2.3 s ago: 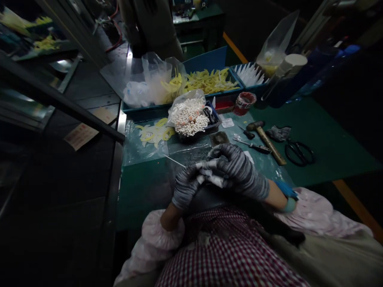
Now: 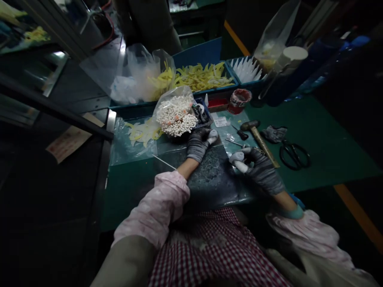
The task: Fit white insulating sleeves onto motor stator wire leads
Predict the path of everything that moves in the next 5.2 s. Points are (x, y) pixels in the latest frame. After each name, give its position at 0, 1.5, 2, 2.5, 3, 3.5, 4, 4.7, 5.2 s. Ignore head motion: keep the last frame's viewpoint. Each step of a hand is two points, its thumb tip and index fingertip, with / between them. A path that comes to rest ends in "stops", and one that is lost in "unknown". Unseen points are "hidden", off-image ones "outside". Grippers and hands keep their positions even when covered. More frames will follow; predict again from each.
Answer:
small oval white plastic piece: (238, 157) (217, 132) (217, 132) (218, 131) (214, 133) hidden hidden (210, 157) (208, 157)
left hand: (214, 137)/(214, 132) (141, 210)/(135, 197) (142, 208)/(136, 197) (144, 209)/(136, 197) (142, 207)/(135, 195) (141, 205)/(134, 195) (142, 203)/(140, 199) (215, 175)/(205, 155) (213, 166)/(210, 157)
right hand: (234, 160)/(238, 153) (225, 134)/(223, 127) (227, 130)/(224, 125) (230, 128)/(224, 124) (223, 126)/(226, 126) (219, 125)/(224, 124) (225, 129)/(223, 126) (212, 163)/(212, 157) (232, 137)/(230, 133)

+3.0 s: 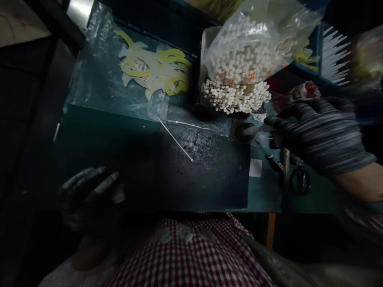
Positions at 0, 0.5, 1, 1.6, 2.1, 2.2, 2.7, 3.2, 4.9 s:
small oval white plastic piece: (263, 128) hidden hidden (250, 164) (240, 160) (233, 159) (232, 165) (234, 178) (223, 181)
left hand: (120, 188)/(116, 177) (120, 186)/(115, 177) (122, 183)/(119, 175) (246, 187)/(237, 152) (245, 173)/(238, 157) (240, 170)/(232, 156) (234, 176)/(231, 159) (231, 188)/(234, 173) (225, 195)/(221, 170)
right hand: (275, 124)/(270, 124) (274, 122)/(272, 121) (271, 128)/(266, 122) (252, 171)/(246, 159) (275, 143)/(268, 135) (273, 129)/(273, 120) (283, 123)/(279, 119) (250, 181)/(246, 168) (236, 186)/(235, 171)

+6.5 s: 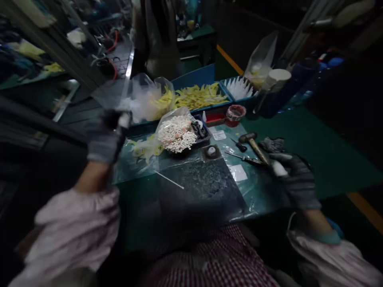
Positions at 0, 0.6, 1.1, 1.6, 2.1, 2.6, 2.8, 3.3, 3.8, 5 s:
left hand: (129, 115)/(130, 114) (211, 162)/(206, 148) (214, 153)/(214, 147) (216, 155)/(215, 146) (217, 154)/(217, 146) stops
right hand: (268, 161)/(265, 157) (228, 150)/(229, 145) (228, 148)/(230, 145) (216, 148)/(215, 143) (216, 148)/(217, 141) (218, 147)/(218, 143) (217, 148)/(221, 144) (220, 149)/(221, 144) (220, 150)/(220, 142) (216, 149)/(222, 148)

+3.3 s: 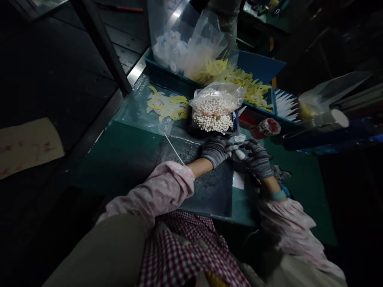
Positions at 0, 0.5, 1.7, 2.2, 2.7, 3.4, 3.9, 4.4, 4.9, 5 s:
single long cotton swab: (175, 150) (175, 150) (175, 150) (175, 150) (175, 150) (173, 160) (184, 162) (186, 161) (233, 110) hidden
right hand: (234, 150)/(236, 146) (234, 151)/(237, 144) (230, 148)/(235, 151) (232, 149)/(233, 147) (234, 150)/(236, 146) (186, 163)/(187, 160) (191, 165)/(191, 162) (198, 157)/(196, 154) (239, 112)/(236, 109) (231, 117)/(227, 112)

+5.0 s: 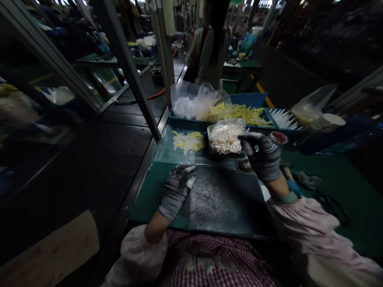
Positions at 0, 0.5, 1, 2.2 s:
left hand: (191, 176)/(195, 169) (213, 142)/(219, 131) (215, 125)/(221, 117) (217, 157)/(222, 137)
right hand: (242, 141)/(238, 138) (238, 137)/(232, 130) (228, 129)/(225, 115) (223, 159)/(226, 135)

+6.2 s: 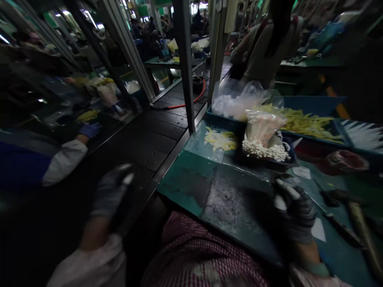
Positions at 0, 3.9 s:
left hand: (134, 169)/(136, 163) (195, 142)/(194, 140)
right hand: (276, 192)/(273, 182) (311, 114)/(312, 113)

